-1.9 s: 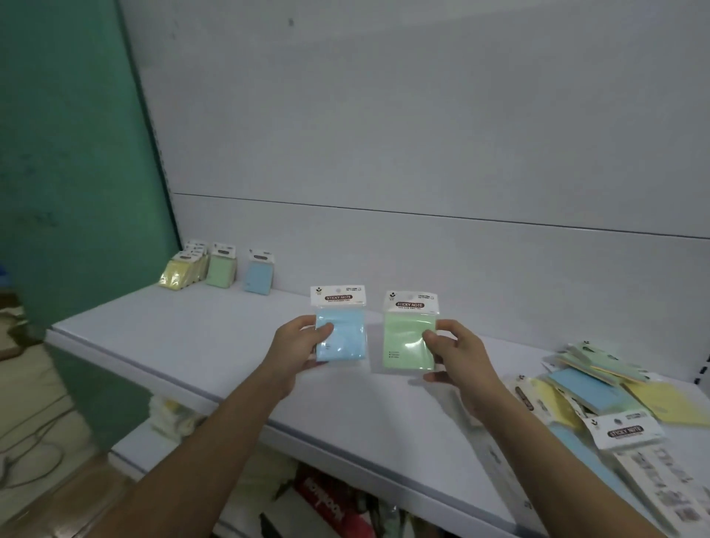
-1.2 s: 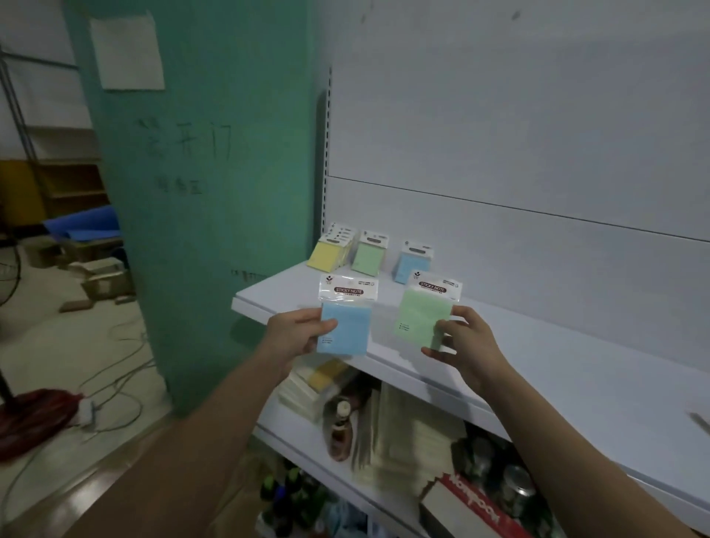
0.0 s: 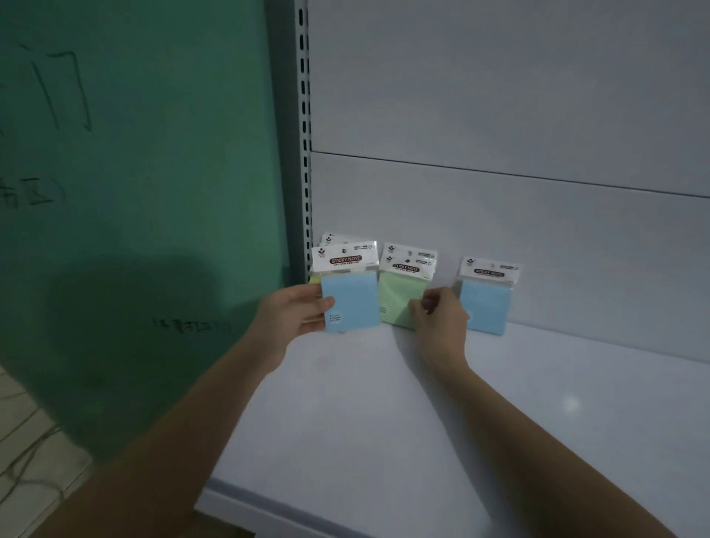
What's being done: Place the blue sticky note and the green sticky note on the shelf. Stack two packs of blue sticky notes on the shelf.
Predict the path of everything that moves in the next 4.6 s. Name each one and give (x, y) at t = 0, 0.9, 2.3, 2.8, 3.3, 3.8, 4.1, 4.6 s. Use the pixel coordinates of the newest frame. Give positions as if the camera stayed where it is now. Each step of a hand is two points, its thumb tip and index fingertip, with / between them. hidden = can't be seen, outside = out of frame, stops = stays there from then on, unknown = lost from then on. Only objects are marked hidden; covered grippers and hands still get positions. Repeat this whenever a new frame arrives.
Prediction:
blue sticky note pack: (348, 289) (485, 311) (472, 296) stops
left hand: (331, 303)/(333, 290) (470, 325)/(460, 309) outside unknown
right hand: (418, 302)/(424, 298) (600, 371)/(590, 367) outside unknown

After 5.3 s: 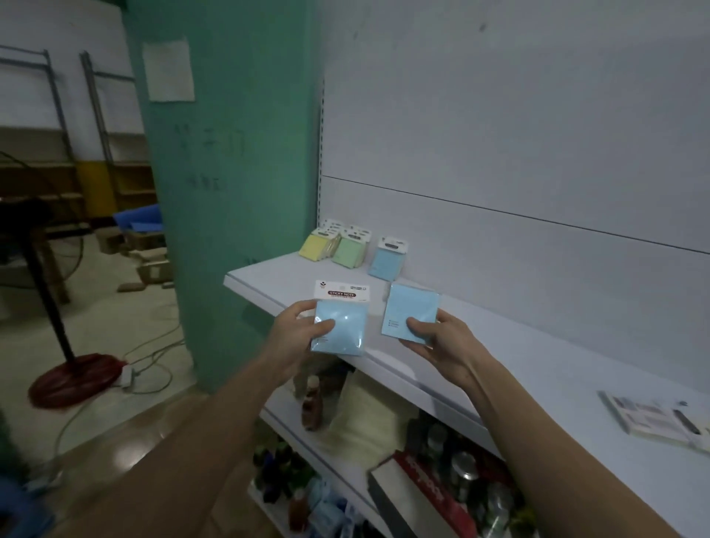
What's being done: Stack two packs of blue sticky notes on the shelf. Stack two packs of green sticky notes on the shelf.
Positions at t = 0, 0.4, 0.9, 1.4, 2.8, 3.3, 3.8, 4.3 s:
blue sticky note pack: (341, 319) (318, 282) (334, 260) (377, 259) hidden hidden hidden hidden
blue sticky note pack: (409, 313) (367, 293) (377, 268) (415, 276) (381, 265) stops
left hand: (334, 324)/(326, 307) (310, 282)/(310, 274) (323, 261)/(325, 249) (364, 259)/(368, 249) (354, 244)/(359, 244) (360, 249)/(366, 248) (416, 314)/(424, 312) (585, 431)/(593, 417)
right hand: (406, 325)/(408, 312) (360, 298)/(365, 278) (383, 256)/(383, 254) (416, 272)/(422, 263) (385, 260)/(388, 254) (384, 255)/(397, 256) (441, 321)/(454, 336) (655, 476)/(669, 486)

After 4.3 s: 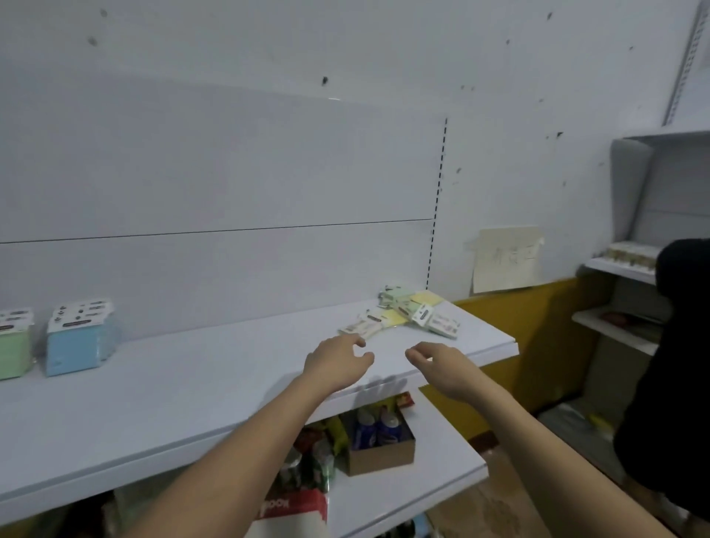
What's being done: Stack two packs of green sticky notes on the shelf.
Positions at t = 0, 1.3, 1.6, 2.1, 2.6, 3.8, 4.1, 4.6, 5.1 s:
green sticky note pack: hidden (394, 301) (400, 297) (369, 285) (272, 323) outside outside outside outside
green sticky note pack: (395, 294) (408, 289) (422, 282) (402, 279) (322, 294) (9, 364) outside outside outside
left hand: (373, 352)/(366, 343) (396, 295)/(384, 294) (406, 296)/(398, 295) (369, 277)/(364, 276) (269, 323)/(258, 318) outside outside outside outside
right hand: (406, 348)/(407, 350) (414, 287)/(417, 290) (428, 280)/(425, 281) (410, 274)/(406, 275) (337, 293)/(332, 287) (21, 360)/(27, 356) (0, 359)/(18, 352) (0, 334)/(18, 333) (62, 337)/(57, 330)

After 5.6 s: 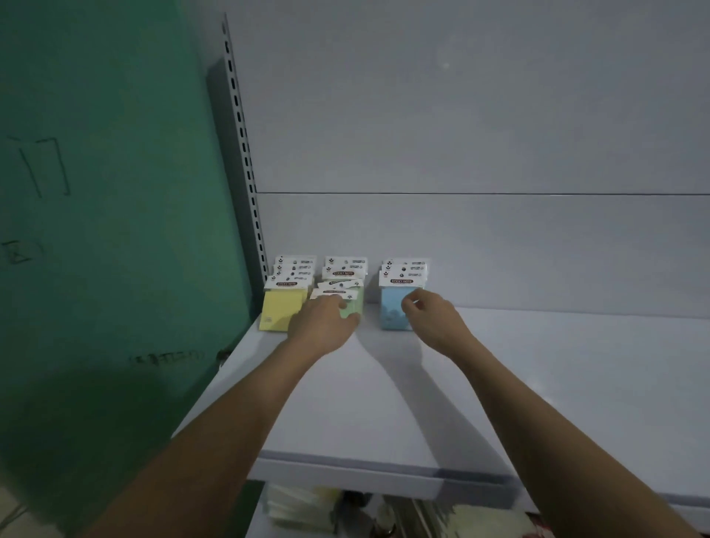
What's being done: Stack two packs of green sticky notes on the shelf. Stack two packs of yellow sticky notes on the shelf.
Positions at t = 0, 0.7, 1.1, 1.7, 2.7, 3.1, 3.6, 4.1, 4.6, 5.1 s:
yellow sticky note pack: outside outside outside outside outside outside (582, 402) (343, 389) (284, 335) (284, 313)
yellow sticky note pack: outside outside outside outside outside outside outside (503, 373) (341, 290) (274, 304)
left hand: (358, 313)/(344, 304) (685, 434)/(604, 406) outside outside outside outside outside/(681, 451) (376, 441)/(347, 422) (272, 351)/(265, 340) (265, 322)/(259, 308)
right hand: (409, 301)/(403, 305) (689, 428)/(662, 412) outside outside outside outside outside (492, 374)/(480, 358) (349, 301)/(352, 295) (306, 320)/(313, 311)

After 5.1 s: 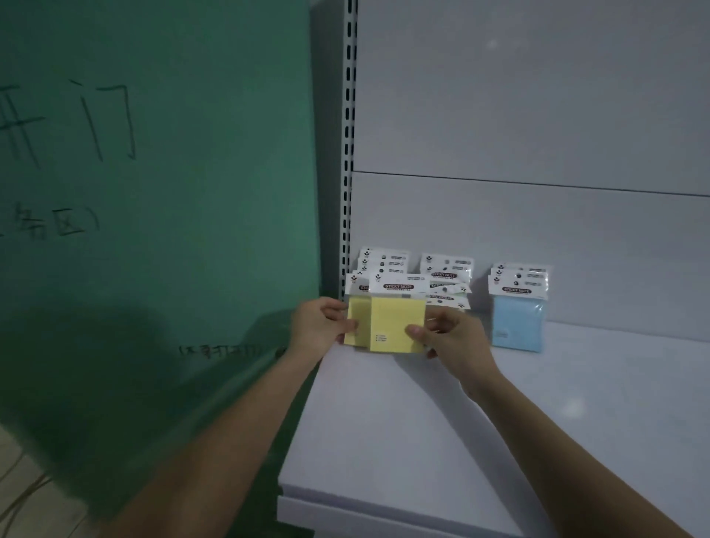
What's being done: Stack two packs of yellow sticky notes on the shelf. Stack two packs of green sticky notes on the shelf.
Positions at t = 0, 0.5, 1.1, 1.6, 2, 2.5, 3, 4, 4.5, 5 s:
yellow sticky note pack: (397, 315) (372, 323) (358, 315) stops
green sticky note pack: outside outside outside outside outside outside outside outside (593, 492) (440, 345)
green sticky note pack: outside outside outside outside outside outside outside outside outside (544, 360)
left hand: (356, 329)/(347, 311) (324, 310)/(327, 304) outside/(702, 497) unknown
right hand: (411, 331)/(416, 321) (373, 334)/(398, 323) outside unknown

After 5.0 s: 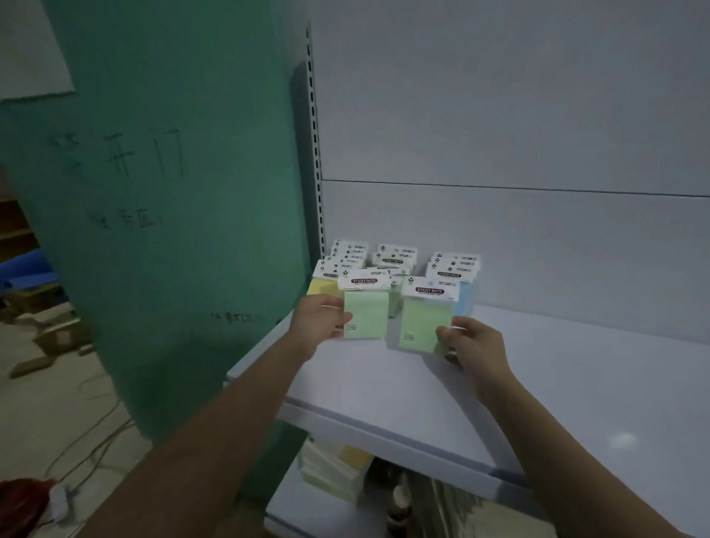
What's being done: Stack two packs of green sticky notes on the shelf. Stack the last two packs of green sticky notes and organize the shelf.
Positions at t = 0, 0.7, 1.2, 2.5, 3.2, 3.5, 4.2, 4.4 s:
green sticky note pack: (427, 316) (391, 298) stops
green sticky note pack: outside outside outside outside outside outside (552, 418) (453, 386)
green sticky note pack: hidden hidden hidden outside outside outside (678, 430) (568, 392)
left hand: (348, 319)/(347, 309) (357, 281)/(360, 276) (365, 278)/(369, 279) outside outside outside (578, 467)/(547, 436) (457, 433)/(434, 410)
right hand: (441, 331)/(442, 324) (395, 307)/(399, 305) (404, 292)/(420, 293) outside outside outside outside (608, 394)/(601, 399)

